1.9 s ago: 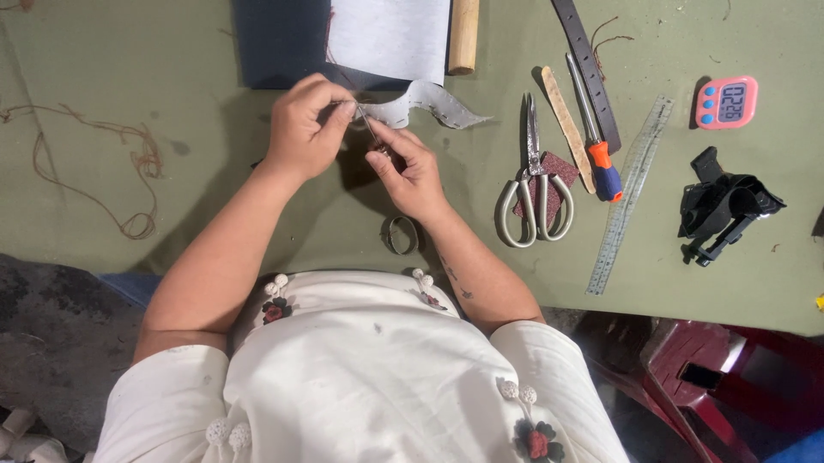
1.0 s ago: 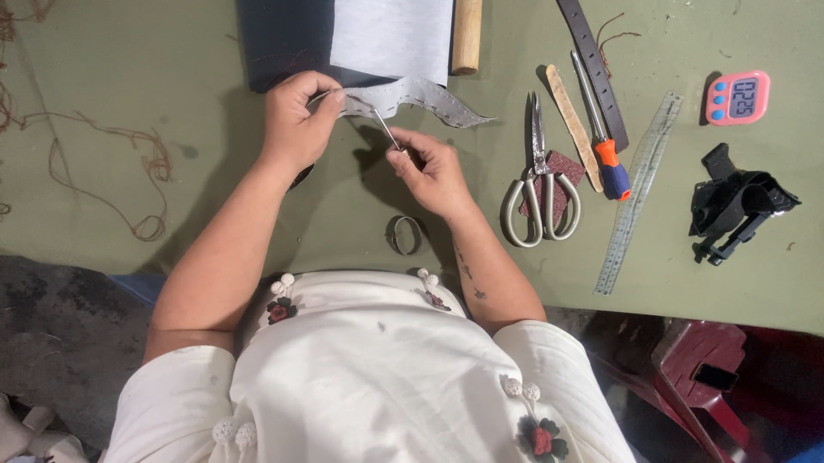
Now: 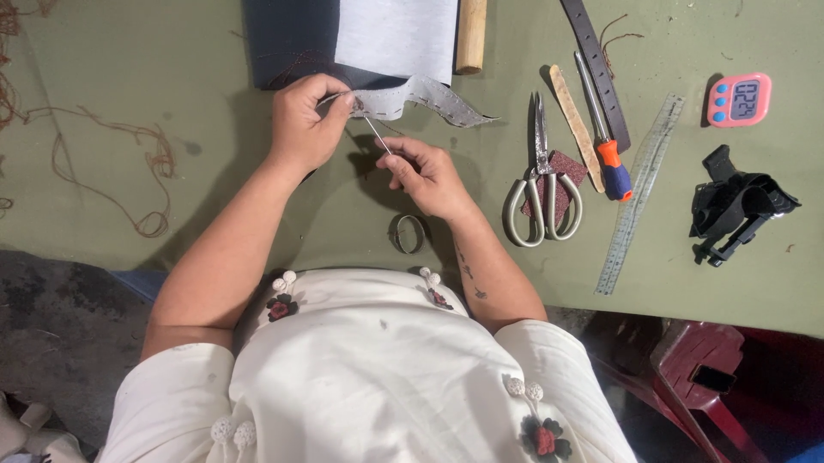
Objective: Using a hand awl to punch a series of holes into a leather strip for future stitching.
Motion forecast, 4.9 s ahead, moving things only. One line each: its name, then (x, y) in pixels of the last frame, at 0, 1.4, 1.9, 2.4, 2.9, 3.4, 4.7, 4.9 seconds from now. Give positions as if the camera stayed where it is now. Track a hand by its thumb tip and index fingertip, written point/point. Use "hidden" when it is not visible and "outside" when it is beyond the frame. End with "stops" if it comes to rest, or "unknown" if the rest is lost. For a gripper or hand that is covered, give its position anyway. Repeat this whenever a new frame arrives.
reddish-brown stitching thread: (306, 64) (311, 71) (311, 72) (311, 71) (311, 71) (310, 71) (367, 115) (368, 115)
left hand: (349, 94)/(348, 102) (356, 106)/(356, 111) (358, 109)/(356, 114) (355, 108)/(355, 114) (356, 109)/(355, 114) (355, 111)/(354, 115) (358, 113)/(364, 115) (360, 114)/(364, 115)

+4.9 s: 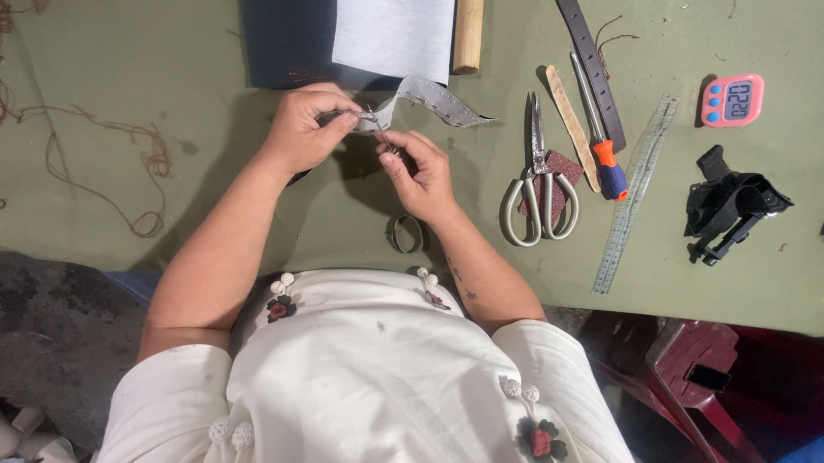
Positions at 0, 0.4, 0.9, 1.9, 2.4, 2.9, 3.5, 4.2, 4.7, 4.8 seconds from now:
black leather strip with grey backing: (379, 116) (375, 100) (375, 104) (385, 87) (359, 76) (356, 82) (366, 116) (380, 127) (377, 119) (371, 113)
wooden-handled awl: (390, 148) (472, 159) (434, 136) (417, 137) (505, 116) (541, 118) (402, 181) (435, 182) (469, 145) (465, 146)
reddish-brown stitching thread: (366, 116) (409, 102) (410, 59) (408, 62) (409, 90) (419, 93) (415, 99) (372, 92) hidden hidden
left hand: (358, 114)/(362, 115) (351, 100)/(355, 101) (353, 105)/(357, 102) (354, 106)/(353, 114) (328, 89)/(329, 95) (323, 89)/(333, 82) (352, 123)/(348, 73) (349, 114)/(360, 113) (341, 138)/(343, 136) (321, 128)/(323, 125)
right hand: (383, 155)/(379, 136) (492, 133)/(491, 120) (408, 121)/(408, 106) (395, 128)/(397, 127) (480, 95)/(480, 102) (531, 83)/(533, 79) (369, 158)/(373, 123) (408, 154)/(409, 112) (474, 96)/(474, 89) (469, 95)/(469, 89)

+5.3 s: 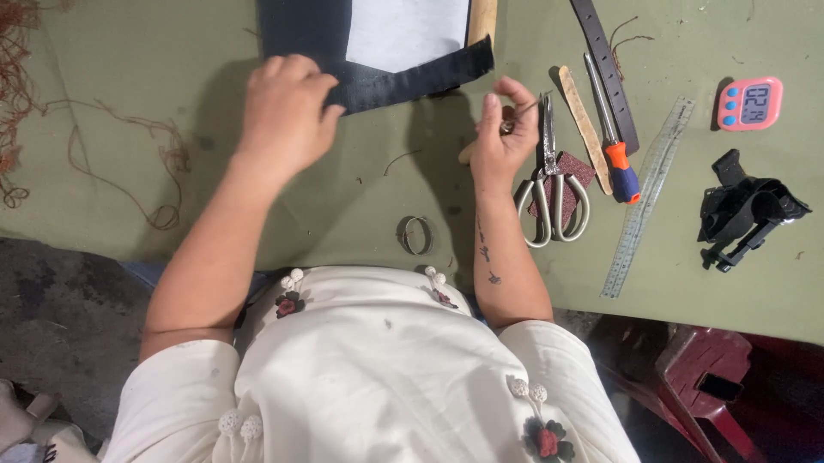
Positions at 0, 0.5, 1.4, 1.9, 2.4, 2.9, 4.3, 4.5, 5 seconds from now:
black leather strip with grey backing: (384, 90) (379, 92) (381, 89) (391, 88) (405, 91) (381, 104) (385, 127) stops
wooden-handled awl: (505, 129) (399, 133) (394, 140) (397, 143) (397, 138) (404, 134) (406, 136) (407, 137) (426, 123)
reddish-brown stitching thread: hidden (437, 97) (437, 97) (437, 97) (437, 97) (437, 97) (381, 88) (376, 82) (323, 124)
left hand: (341, 109)/(332, 82) (359, 101)/(352, 88) (357, 98)/(360, 90) (370, 87)/(371, 89) (386, 102)/(385, 109) (282, 117)/(290, 121) (372, 77)/(374, 84) (372, 60)/(375, 70) (260, 147)/(269, 142)
right hand: (488, 97)/(497, 83) (398, 147)/(397, 107) (392, 153)/(387, 118) (395, 154)/(391, 119) (397, 151)/(395, 115) (400, 148)/(402, 113) (398, 144)/(400, 118) (398, 143)/(401, 118) (417, 129)/(422, 105)

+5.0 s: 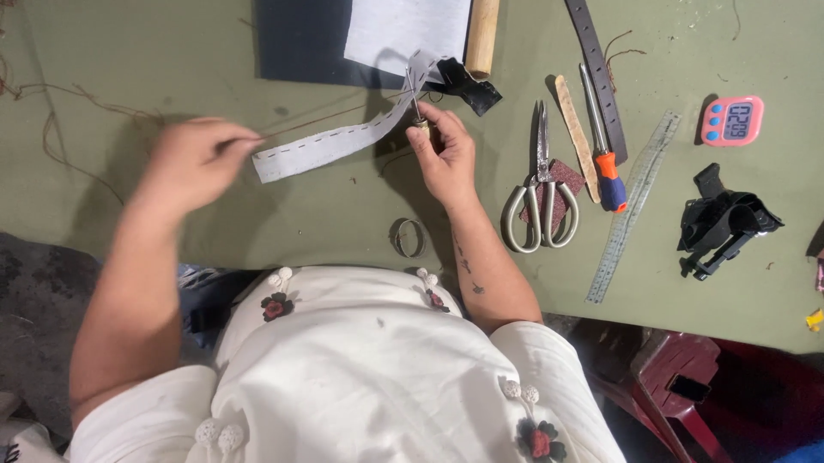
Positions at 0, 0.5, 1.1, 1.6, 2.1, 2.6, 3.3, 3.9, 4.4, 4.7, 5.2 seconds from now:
black leather strip with grey backing: (384, 125) (388, 116) (390, 92) (376, 88) (402, 89) (393, 90) (387, 81) (373, 104) (379, 96) (378, 95) (384, 101)
wooden-handled awl: (421, 125) (424, 122) (418, 129) (421, 123) (421, 120) (416, 124) (411, 134) stops
left hand: (250, 142)/(259, 137) (338, 128)/(334, 96) (335, 106)/(354, 89) (227, 100)/(243, 77) (403, 108)/(404, 71) (402, 100)/(399, 94) (380, 75)/(375, 85) (378, 84)/(373, 94) (378, 81)/(379, 91) (375, 78)/(373, 91) (383, 86)/(393, 89)
right hand: (412, 130)/(418, 106) (415, 124)/(421, 102) (402, 131)/(413, 108) (409, 123)/(418, 103) (419, 121)/(413, 102) (411, 129)/(410, 107) (404, 141)/(406, 108) (407, 148)/(401, 119) (406, 145)/(403, 111) (401, 146)/(399, 110) (412, 141)/(404, 114)

